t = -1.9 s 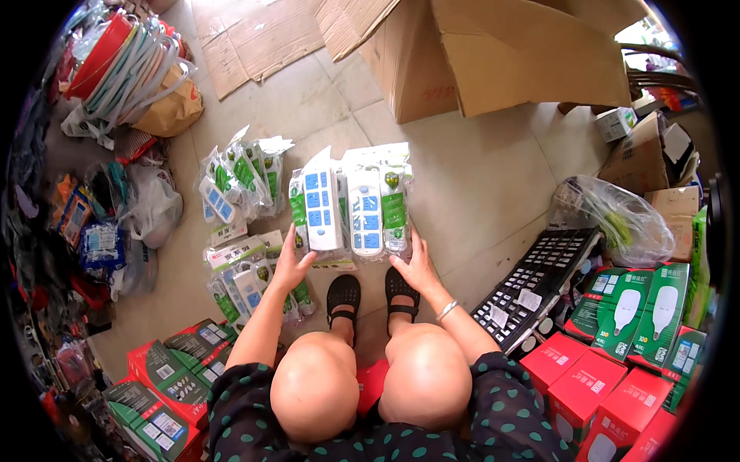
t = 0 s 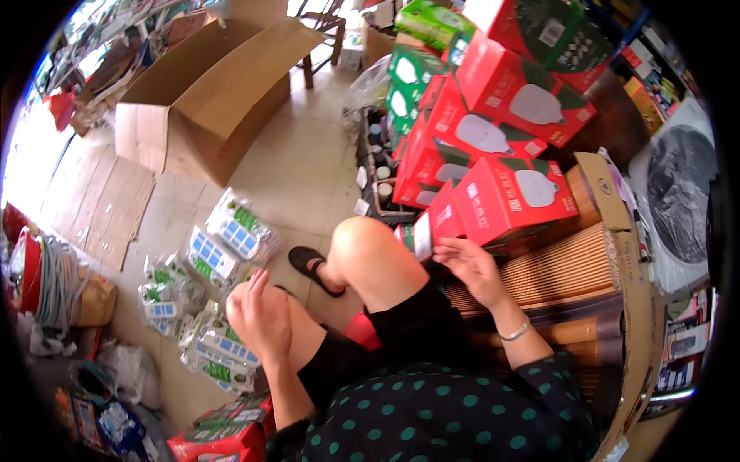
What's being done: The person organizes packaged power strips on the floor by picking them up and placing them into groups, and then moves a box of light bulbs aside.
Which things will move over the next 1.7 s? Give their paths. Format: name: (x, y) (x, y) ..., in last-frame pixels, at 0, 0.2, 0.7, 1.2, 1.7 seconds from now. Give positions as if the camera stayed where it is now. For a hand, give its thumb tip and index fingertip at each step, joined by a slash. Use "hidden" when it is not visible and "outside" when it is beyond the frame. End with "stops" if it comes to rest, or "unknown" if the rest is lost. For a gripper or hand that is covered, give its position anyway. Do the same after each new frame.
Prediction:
stack of red light bulb boxes: (503, 208) (503, 208) (503, 208) (503, 205) (475, 213)
left hand: (281, 299)/(266, 276) (310, 278)/(301, 259) (388, 256)/(386, 241) (427, 208)/(421, 210) (398, 205)/(404, 215)
right hand: (449, 261)/(440, 244) (491, 263)/(485, 260) (524, 249)/(510, 246) (512, 249)/(498, 239) (485, 239)/(471, 236)

